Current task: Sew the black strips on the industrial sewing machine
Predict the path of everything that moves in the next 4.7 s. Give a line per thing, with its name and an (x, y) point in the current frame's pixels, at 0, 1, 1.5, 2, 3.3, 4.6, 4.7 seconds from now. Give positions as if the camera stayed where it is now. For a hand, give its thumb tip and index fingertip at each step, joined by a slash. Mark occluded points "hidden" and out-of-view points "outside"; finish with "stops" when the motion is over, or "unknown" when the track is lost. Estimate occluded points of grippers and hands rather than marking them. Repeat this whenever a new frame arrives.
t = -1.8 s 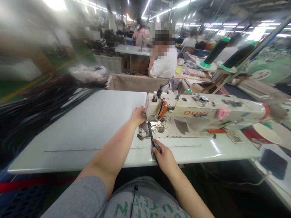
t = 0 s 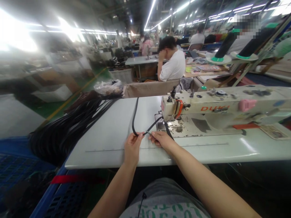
black strip: (135, 113) (105, 118) hidden hidden hidden hidden hidden
black strip: (167, 128) (166, 123) (164, 118) (165, 121) (170, 135) (162, 111) (162, 109)
small thread snips: (151, 135) hidden hidden hidden (184, 145) stops
left hand: (142, 134)/(140, 134) (81, 141)/(84, 138) unknown
right hand: (150, 131)/(149, 138) (173, 144)/(170, 135) (171, 141)/(169, 133) (172, 142)/(170, 134) (176, 141)/(175, 141) (176, 142)/(174, 143) (177, 142)/(174, 143)

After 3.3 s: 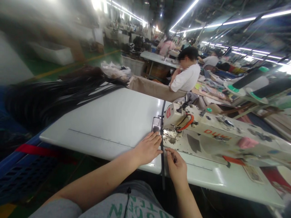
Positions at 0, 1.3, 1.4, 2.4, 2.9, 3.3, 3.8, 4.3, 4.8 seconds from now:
black strip: (162, 142) (163, 116) (164, 115) (163, 110) (155, 108) (150, 110) (149, 112) (148, 116) (143, 121)
small thread snips: (174, 157) (173, 159) (173, 159) (173, 161) (171, 160) (171, 161) (171, 160) (171, 161) (194, 180)
left hand: (163, 151)/(162, 138) (163, 153)/(161, 138) (162, 152)/(162, 137) (162, 126)/(165, 124) (158, 127)/(160, 127) (156, 130)/(158, 130) (156, 135)/(158, 134) (159, 140)/(160, 136) (158, 149)/(159, 140)
right hand: (168, 151)/(165, 150) (167, 153)/(164, 152) (168, 153)/(164, 152) (168, 155)/(164, 153) (168, 155)/(164, 154) (168, 156)/(164, 153) (168, 155)/(163, 154) (168, 156)/(163, 154) (188, 171)/(179, 170)

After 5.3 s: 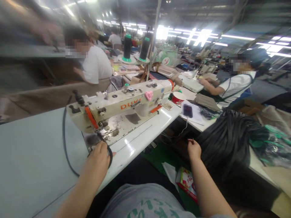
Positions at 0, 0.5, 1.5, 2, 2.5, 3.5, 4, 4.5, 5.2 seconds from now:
black strip: (65, 148) (52, 174) (55, 189) (36, 217) (116, 156) (116, 153) (113, 151) (86, 124) (84, 118)
black strip: hidden hidden (185, 144) (182, 142) (171, 143) (141, 144) (131, 143) (129, 141) (128, 143)
small thread snips: hidden hidden hidden hidden hidden (148, 143) (143, 147) (137, 139) (136, 142)
left hand: (112, 151)/(109, 146) (113, 152)/(110, 147) (110, 150)/(110, 146) (113, 151)/(111, 146) (108, 152)/(111, 147) (106, 147)/(108, 143) (106, 148)/(108, 144) (106, 148)/(108, 145) (105, 144)/(106, 142)
right hand: (189, 139)/(188, 140) (193, 137)/(196, 141) (170, 146)/(172, 148) (166, 144)/(169, 144) (175, 132)/(174, 133) (139, 147)/(142, 144) (133, 149)/(136, 148) (127, 143)/(130, 140) (126, 145)/(129, 142)

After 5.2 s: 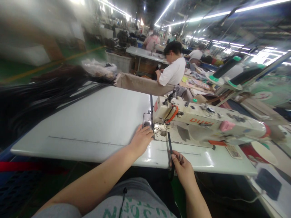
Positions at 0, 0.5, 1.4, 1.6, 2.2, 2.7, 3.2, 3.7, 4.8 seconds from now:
black strip: (151, 109) (153, 102) (149, 113) (149, 116) (149, 111) (142, 102) (127, 107) (121, 111) hidden
black strip: (171, 153) (171, 150) (154, 138) (153, 138) (153, 135) (155, 134) (154, 132) (153, 131) (152, 123)
small thread snips: (179, 159) (179, 160) (158, 147) (158, 147) (158, 145) (161, 146) (143, 140) (134, 136) hidden
left hand: (152, 137)/(153, 136) (151, 135)/(153, 132) (154, 117)/(153, 111) (152, 119)/(154, 114) (151, 116)/(153, 114) (143, 109)/(141, 113) (131, 126)/(127, 125) (125, 137)/(122, 134) unknown
right hand: (171, 153)/(169, 152) (172, 153)/(169, 151) (156, 146)/(154, 139) (155, 145)/(154, 139) (156, 143)/(154, 137) (157, 143)/(154, 142) (143, 135)/(139, 142) (134, 132)/(132, 140) (155, 147)/(154, 137)

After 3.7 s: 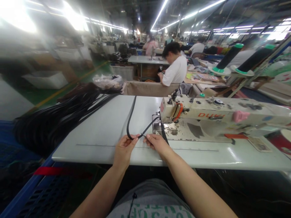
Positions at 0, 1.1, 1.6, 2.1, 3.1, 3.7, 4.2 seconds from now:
black strip: (130, 116) hidden (78, 124) hidden hidden hidden hidden
black strip: (163, 131) (162, 124) (162, 123) (162, 124) (166, 147) (164, 136) (160, 111)
small thread snips: (146, 137) hidden hidden hidden (177, 148) stops
right hand: (145, 133)/(144, 141) (167, 147)/(165, 137) (166, 144)/(165, 136) (166, 145)/(165, 137) (172, 143)/(170, 140) (171, 143)/(170, 143) (171, 144)/(170, 143)

